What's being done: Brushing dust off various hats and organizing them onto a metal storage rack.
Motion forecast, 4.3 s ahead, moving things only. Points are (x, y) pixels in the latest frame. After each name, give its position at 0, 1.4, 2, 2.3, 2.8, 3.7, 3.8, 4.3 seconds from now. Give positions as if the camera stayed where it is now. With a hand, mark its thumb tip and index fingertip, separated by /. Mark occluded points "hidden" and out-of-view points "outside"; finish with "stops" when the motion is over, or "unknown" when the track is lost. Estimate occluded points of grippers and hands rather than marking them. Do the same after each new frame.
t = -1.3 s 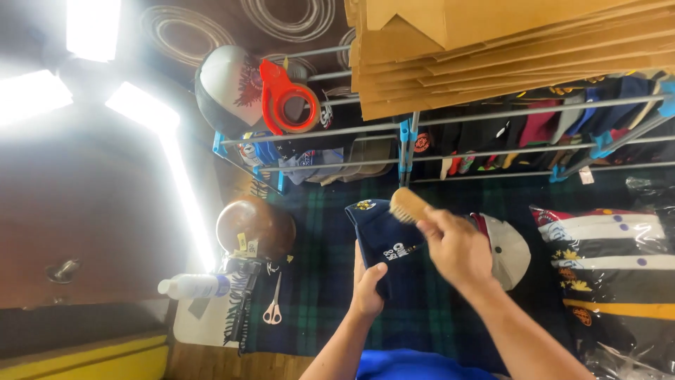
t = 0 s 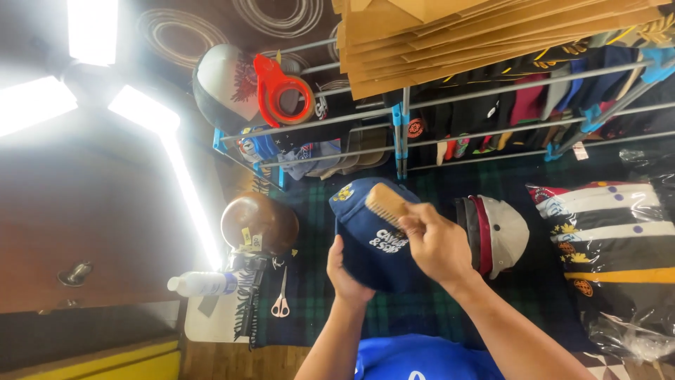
navy blue baseball cap with white lettering: (380, 232) (371, 223) (357, 232) (367, 215) (379, 255) (371, 239) (373, 237) (363, 231)
wooden hand brush: (397, 211) (371, 241) (428, 241) (398, 247) (446, 251) (425, 207) (402, 211) (359, 267)
left hand: (334, 232)/(361, 221) (327, 240)/(353, 221) (308, 238)/(340, 214) (352, 231)/(368, 216) (323, 227)/(321, 223) (364, 229)/(366, 236) (367, 228)/(369, 234) (359, 233)/(368, 230)
right hand: (404, 220)/(406, 211) (374, 254)/(376, 248) (431, 252)/(436, 241) (393, 263)/(401, 255) (426, 263)/(437, 256) (439, 215)/(442, 199) (411, 234)/(413, 219) (371, 275)/(362, 253)

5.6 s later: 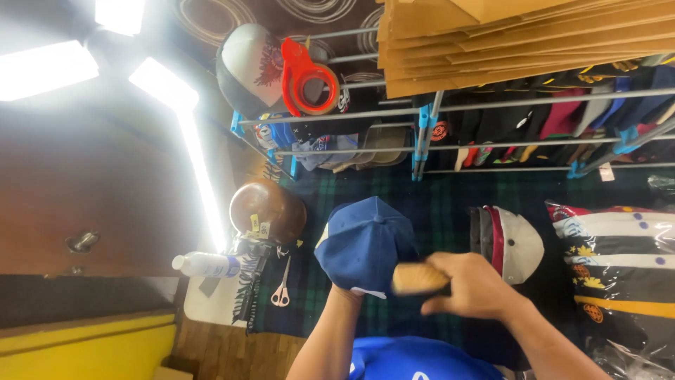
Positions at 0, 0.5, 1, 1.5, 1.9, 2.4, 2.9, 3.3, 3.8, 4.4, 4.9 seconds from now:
navy blue baseball cap with white lettering: (366, 245) (373, 236) (371, 239) (360, 241) (379, 251) (404, 230) (411, 240) (392, 257) (365, 226) (365, 135) (363, 103)
wooden hand brush: (427, 279) (406, 265) (397, 232) (441, 266) (430, 315) stops
left hand: (348, 241)/(367, 236) (355, 235)/(373, 229) (366, 228)/(384, 222) (334, 229)/(353, 222) (342, 246)/(360, 238) (335, 249)/(352, 241) (383, 268)/(391, 253) (363, 261)/(373, 247) (325, 211)/(335, 211) (306, 152)/(291, 138) (314, 141)/(290, 125)
right hand: (425, 304)/(425, 270) (407, 271)/(426, 262) (384, 252)/(407, 249) (449, 276)/(449, 259) (442, 248)/(425, 255) (443, 252)/(445, 247) (434, 255)/(447, 247) (427, 273)/(421, 258) (399, 251)/(400, 234) (382, 153)/(397, 134) (373, 121)/(394, 106)

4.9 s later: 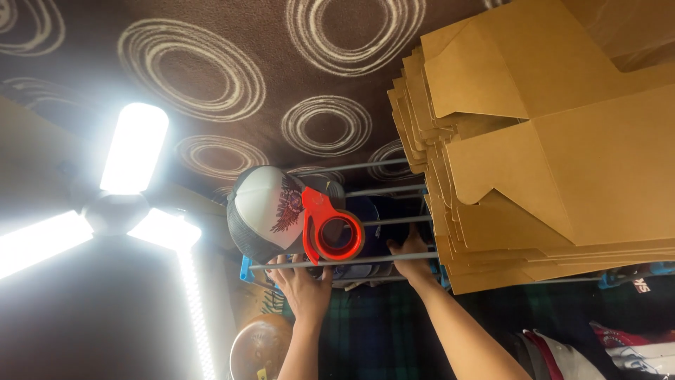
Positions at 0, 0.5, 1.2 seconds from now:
left hand: (329, 268)/(302, 253) (352, 319)/(326, 291) outside
right hand: (389, 241)/(408, 222) (402, 295)/(409, 271) outside

